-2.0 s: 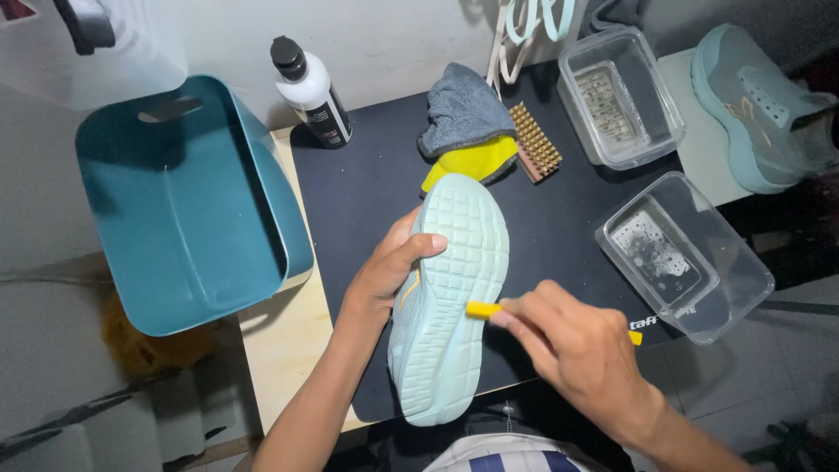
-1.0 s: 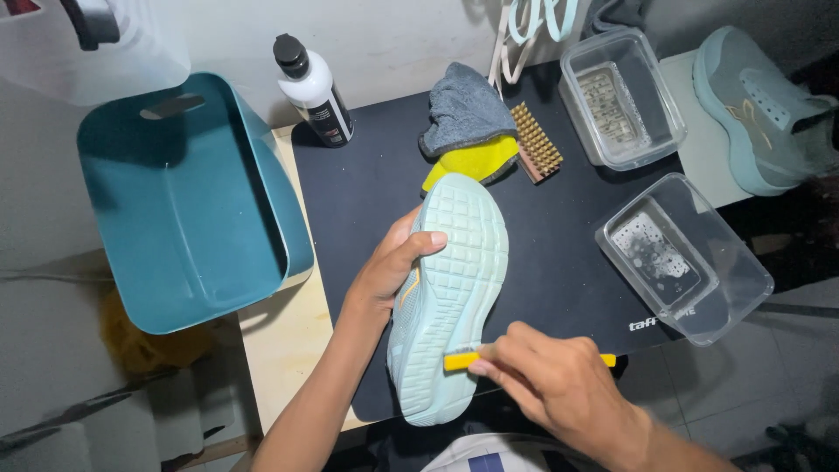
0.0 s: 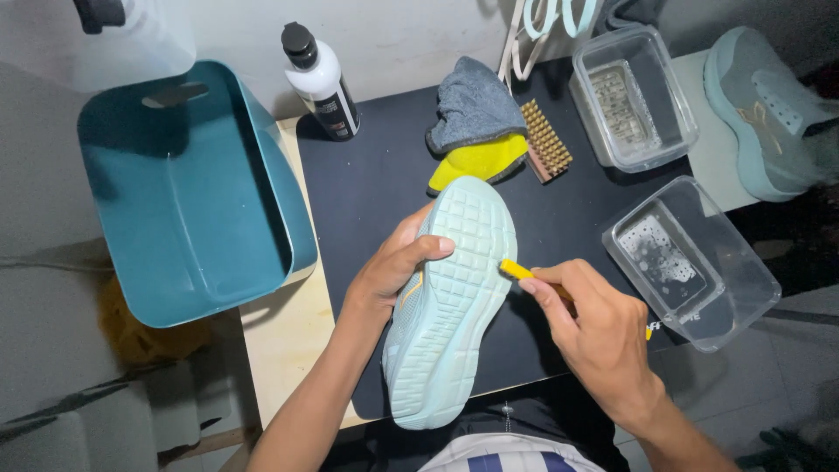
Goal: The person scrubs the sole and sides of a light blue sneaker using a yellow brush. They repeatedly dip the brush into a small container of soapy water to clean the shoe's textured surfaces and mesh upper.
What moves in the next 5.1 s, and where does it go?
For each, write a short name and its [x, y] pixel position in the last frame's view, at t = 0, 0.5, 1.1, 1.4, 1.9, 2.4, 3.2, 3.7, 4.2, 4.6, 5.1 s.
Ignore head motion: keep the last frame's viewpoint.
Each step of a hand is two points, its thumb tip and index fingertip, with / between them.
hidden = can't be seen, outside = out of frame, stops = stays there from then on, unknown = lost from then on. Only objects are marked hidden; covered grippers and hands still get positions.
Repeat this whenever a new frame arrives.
left hand: [452, 242]/[473, 211] [459, 236]/[471, 209] [454, 229]/[468, 207] [452, 224]/[465, 206] [454, 225]/[469, 202] [454, 225]/[467, 204] [455, 231]/[469, 208] [451, 234]/[468, 205] [448, 235]/[467, 204] [444, 235]/[468, 205] [459, 248]/[480, 227]
right hand: [533, 282]/[538, 285] [508, 301]/[518, 297] [445, 394]/[458, 393] [477, 313]/[482, 317] [450, 372]/[457, 371] [440, 373]/[462, 379] [457, 358]/[476, 363] [483, 331]/[492, 333] [514, 292]/[523, 294] [510, 310]/[515, 306] [548, 288]/[506, 289]

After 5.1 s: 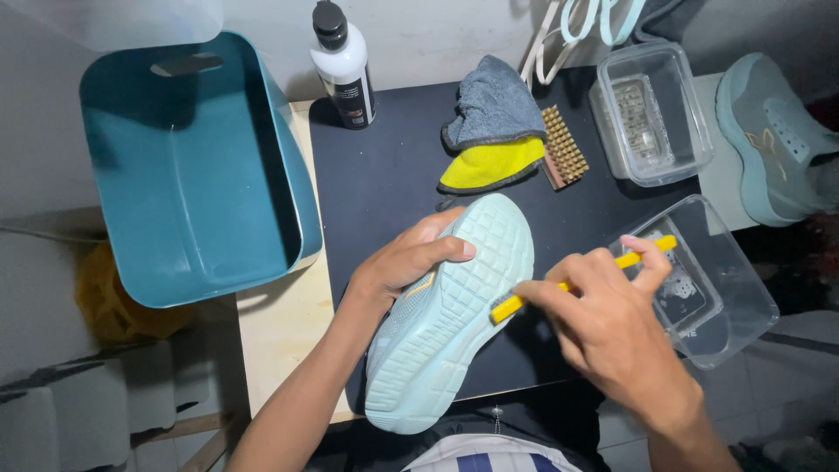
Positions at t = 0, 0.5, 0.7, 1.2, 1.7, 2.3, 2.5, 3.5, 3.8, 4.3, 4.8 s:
left hand: [476, 249]/[495, 230] [474, 248]/[492, 229] [472, 250]/[490, 232] [471, 248]/[492, 221] [473, 247]/[492, 221] [481, 245]/[493, 229] [476, 243]/[491, 227] [471, 236]/[489, 215] [474, 243]/[494, 225] [467, 236]/[490, 215] [471, 233]/[490, 213]
right hand: [563, 297]/[521, 295] [523, 316]/[509, 314] [498, 344]/[480, 351] [526, 319]/[500, 322] [525, 310]/[501, 313] [506, 315]/[489, 317] [471, 343]/[460, 349] [517, 287]/[507, 288] [486, 337]/[476, 342] [527, 302]/[506, 304] [532, 300]/[522, 302]

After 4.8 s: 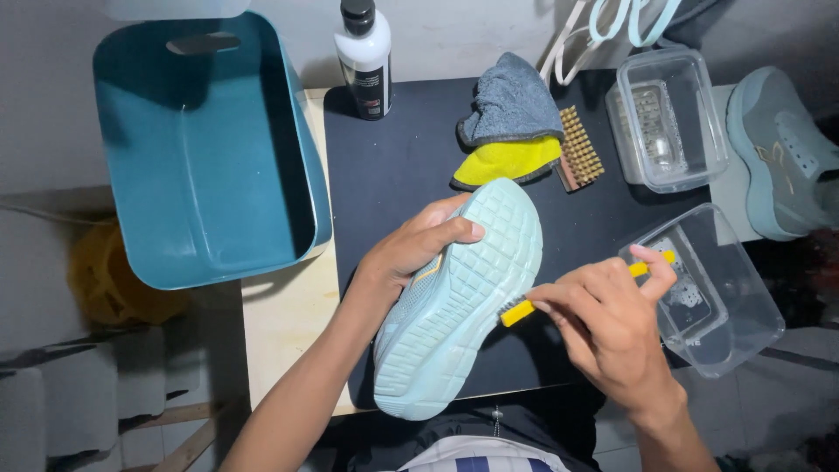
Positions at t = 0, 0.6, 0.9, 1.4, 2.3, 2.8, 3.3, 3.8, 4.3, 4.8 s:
left hand: [486, 229]/[502, 210] [488, 231]/[505, 216] [489, 235]/[506, 215] [489, 232]/[507, 216] [482, 233]/[505, 216] [466, 210]/[488, 188] [472, 197]/[488, 181] [471, 194]/[490, 182] [480, 196]/[488, 178] [481, 200]/[487, 178]
right hand: [544, 298]/[534, 300] [498, 336]/[485, 339] [561, 269]/[549, 272] [513, 305]/[509, 304] [750, 310]/[747, 300] [718, 298]/[710, 299] [527, 318]/[509, 322] [487, 362]/[451, 373] [505, 323]/[466, 334] [520, 275]/[500, 284]

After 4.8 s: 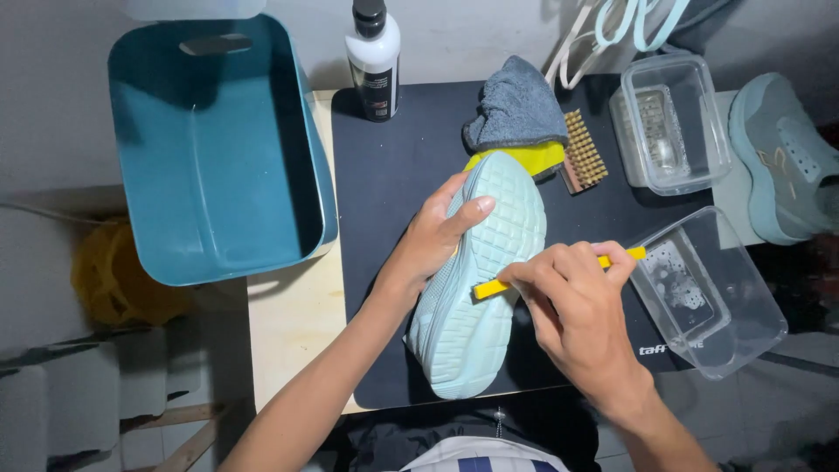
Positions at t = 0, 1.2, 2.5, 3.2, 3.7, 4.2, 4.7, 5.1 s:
right hand: [525, 274]/[506, 282] [741, 335]/[744, 325] [700, 296]/[690, 290] [549, 301]/[530, 297] [528, 311]/[498, 304] [499, 358]/[463, 358] [490, 359]/[453, 362] [471, 359]/[445, 376]

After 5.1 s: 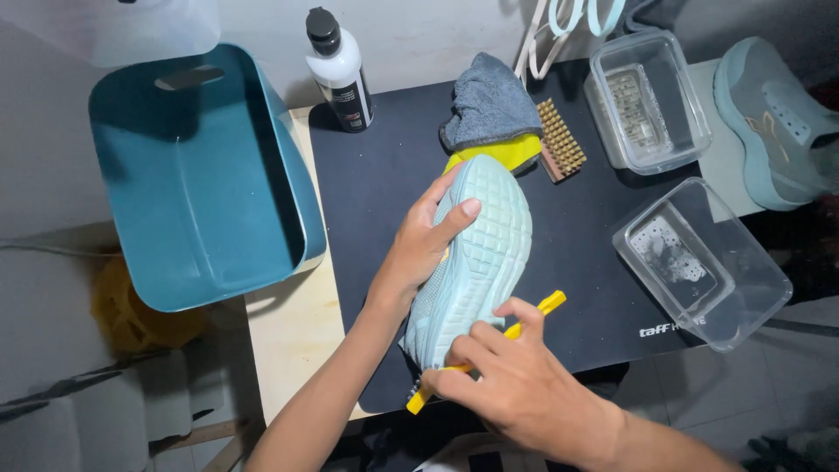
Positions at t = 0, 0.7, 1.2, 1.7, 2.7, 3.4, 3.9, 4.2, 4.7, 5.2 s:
left hand: [475, 199]/[469, 164] [473, 197]/[468, 163] [469, 196]/[467, 162] [469, 195]/[469, 164] [474, 203]/[474, 165] [470, 200]/[469, 164] [473, 205]/[478, 170] [479, 212]/[487, 178] [475, 208]/[476, 174] [473, 206]/[477, 172]
right hand: [459, 360]/[435, 379] [515, 283]/[494, 288] [500, 333]/[470, 343] [473, 359]/[444, 373] [487, 308]/[479, 304] [454, 346]/[460, 359] [476, 288]/[485, 285] [457, 314]/[460, 326] [455, 320]/[461, 317] [440, 341]/[443, 340]

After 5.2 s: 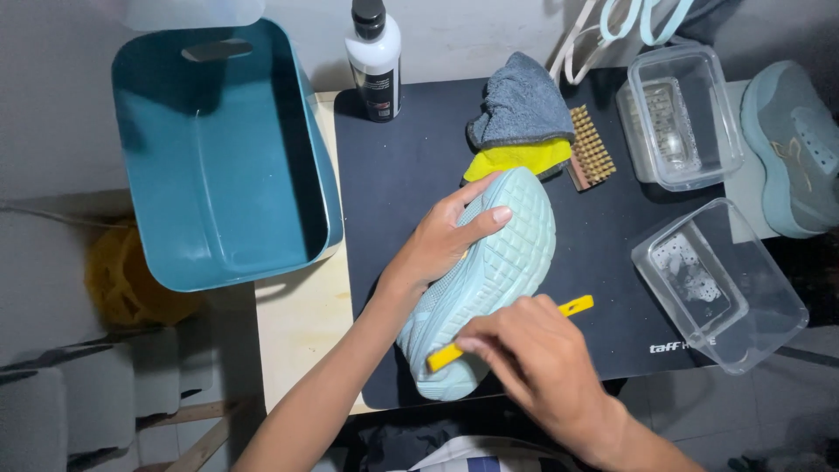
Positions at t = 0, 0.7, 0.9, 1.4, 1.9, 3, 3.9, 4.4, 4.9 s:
right hand: [462, 342]/[464, 341] [455, 377]/[456, 381] [504, 322]/[509, 319] [513, 325]/[519, 323] [493, 365]/[483, 375] [504, 327]/[500, 345] [522, 299]/[528, 299] [516, 315]/[524, 312] [510, 319]/[520, 317]

